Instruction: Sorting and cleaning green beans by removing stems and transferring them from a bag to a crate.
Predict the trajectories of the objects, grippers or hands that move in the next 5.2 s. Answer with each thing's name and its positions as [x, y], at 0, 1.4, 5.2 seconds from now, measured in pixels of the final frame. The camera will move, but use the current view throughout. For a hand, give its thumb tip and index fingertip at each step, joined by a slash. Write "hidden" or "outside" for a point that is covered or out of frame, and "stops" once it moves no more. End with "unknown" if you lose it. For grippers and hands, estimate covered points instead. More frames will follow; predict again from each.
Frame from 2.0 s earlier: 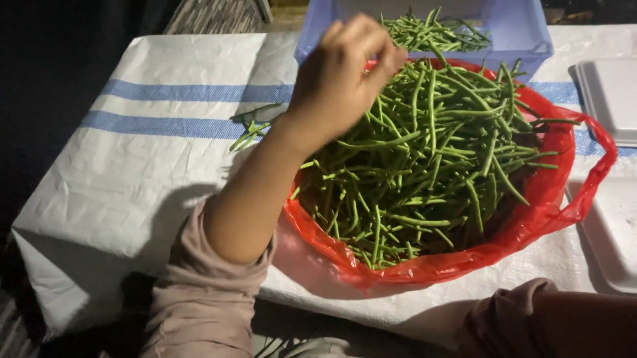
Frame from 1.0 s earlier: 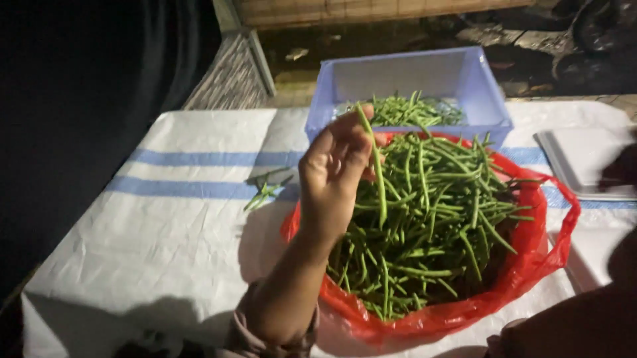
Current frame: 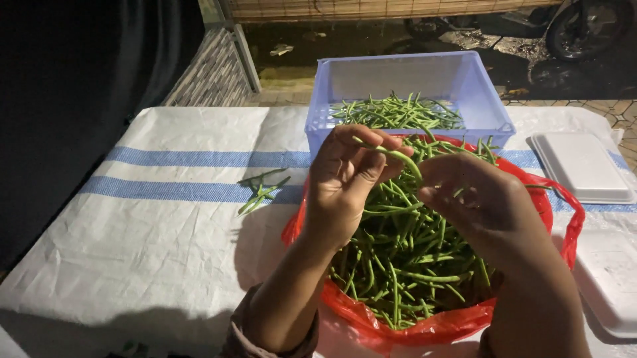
green bean: [394, 154] [432, 170] hidden
left hand: [382, 156]/[380, 148] [399, 178]/[406, 175] [399, 236]/[403, 228]
right hand: [423, 195]/[416, 176] [473, 182]/[468, 188] unknown

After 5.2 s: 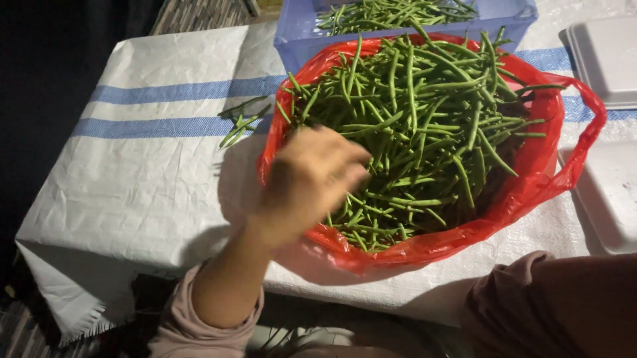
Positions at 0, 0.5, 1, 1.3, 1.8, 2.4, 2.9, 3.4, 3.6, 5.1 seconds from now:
green bean: hidden [429, 211] [462, 127] [408, 111] [408, 72] [389, 55] [387, 67] [391, 75] [418, 55] hidden
left hand: [362, 166]/[365, 155] [390, 210]/[386, 200] [417, 128]/[415, 121] [396, 116]/[392, 72] [354, 82]/[348, 70] [328, 65]/[321, 56] [338, 72]/[327, 56] [336, 72]/[327, 61] [312, 63]/[289, 29] unknown

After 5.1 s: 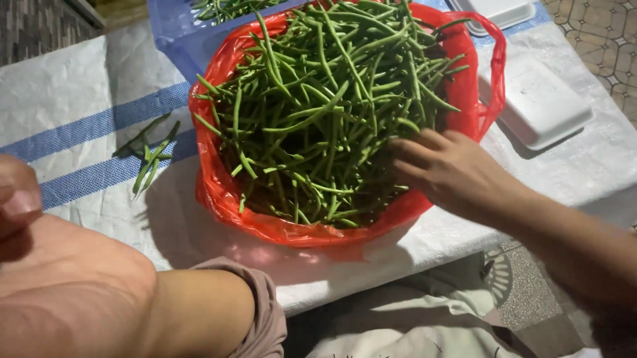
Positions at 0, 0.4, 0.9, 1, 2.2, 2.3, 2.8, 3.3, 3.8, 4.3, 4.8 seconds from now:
handful of green beans: hidden hidden hidden hidden [360, 199] [336, 198] [350, 200] [350, 200] hidden hidden hidden
right hand: [409, 177]/[391, 166] [412, 165]/[387, 158] [395, 166]/[394, 163] [403, 165]/[397, 159] [353, 185]/[352, 175] [345, 188]/[331, 172] [403, 176]/[397, 175] [398, 177]/[381, 160] [363, 235]/[357, 222] [348, 216]/[378, 186] [353, 224]/[366, 188]

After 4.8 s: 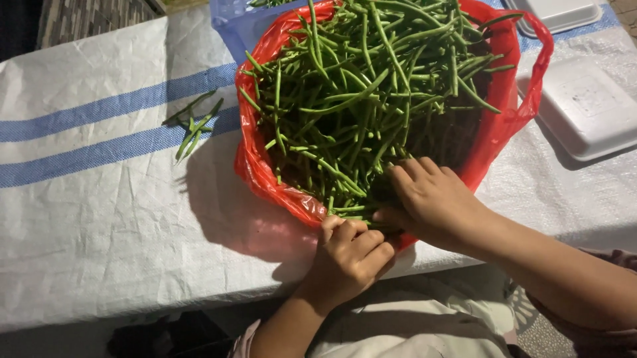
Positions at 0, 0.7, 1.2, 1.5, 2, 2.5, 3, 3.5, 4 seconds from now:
handful of green beans: hidden [386, 175] [397, 144] [376, 144] [371, 166] [384, 155] hidden hidden hidden
left hand: [392, 237]/[380, 255] [389, 235]/[381, 254] [396, 242]/[393, 243] [395, 243]/[394, 245] [385, 239]/[378, 261] [392, 243]/[389, 252] [401, 253]/[393, 249] [400, 260]/[395, 245] [397, 261]/[396, 246]
right hand: [378, 214]/[395, 180] [380, 201]/[389, 170] [408, 175]/[402, 154] [403, 163]/[387, 134] [392, 233]/[374, 202] [409, 177]/[416, 170] [461, 128]/[461, 110] [451, 174]/[447, 168] [423, 160]/[424, 170]

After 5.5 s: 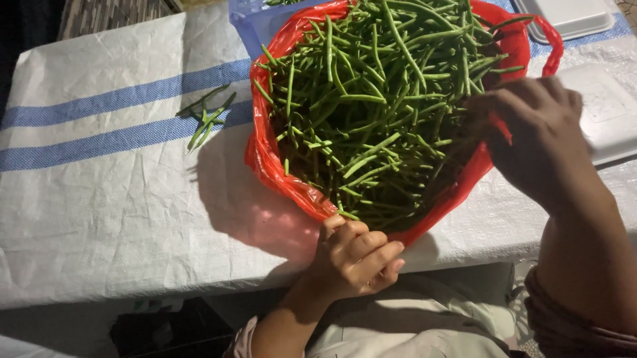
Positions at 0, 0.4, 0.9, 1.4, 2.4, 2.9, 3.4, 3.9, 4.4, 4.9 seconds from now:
green bean: hidden hidden [444, 120] [444, 132] [376, 103] [375, 116] [367, 109] [368, 125] [413, 65] hidden
left hand: [398, 258]/[398, 245] [398, 255]/[399, 243] [396, 255]/[394, 245] [395, 255]/[392, 249] [363, 114]/[357, 82] [352, 112]/[349, 103] [328, 110]/[321, 102] [341, 122]/[326, 115] [323, 109]/[319, 112] [352, 126]/[343, 117]
right hand: [482, 124]/[467, 113] [422, 163]/[432, 171] [438, 139]/[430, 136] [446, 145]/[439, 137] [413, 125]/[395, 115] [423, 128]/[408, 115] [433, 108]/[426, 92] [408, 138]/[397, 131] [452, 85]/[452, 76] [458, 54]/[467, 36]

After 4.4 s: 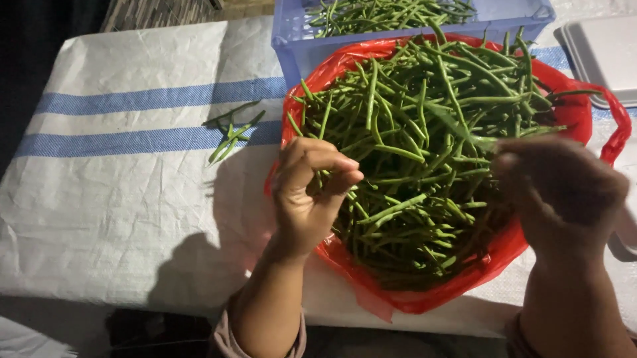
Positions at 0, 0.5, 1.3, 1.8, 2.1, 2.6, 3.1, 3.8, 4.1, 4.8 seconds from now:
green bean: hidden hidden hidden hidden [471, 182] [450, 187] [413, 181] [412, 72] hidden hidden
left hand: [361, 173]/[355, 174] [385, 185]/[377, 174] [358, 167]/[359, 166] [360, 161]/[362, 149] [385, 218]/[390, 181] [407, 219]/[405, 194] [352, 183]/[360, 176] [298, 167]/[281, 128] [300, 156]/[290, 131] [305, 160]/[309, 147]
right hand: [501, 159]/[502, 150] [511, 125]/[524, 109] [440, 189]/[428, 207] [455, 182]/[461, 179] [516, 167]/[510, 158] [497, 170]/[488, 160] [466, 176]/[469, 157] [459, 86]/[445, 83] [452, 37]/[452, 39] [441, 207]/[440, 208]

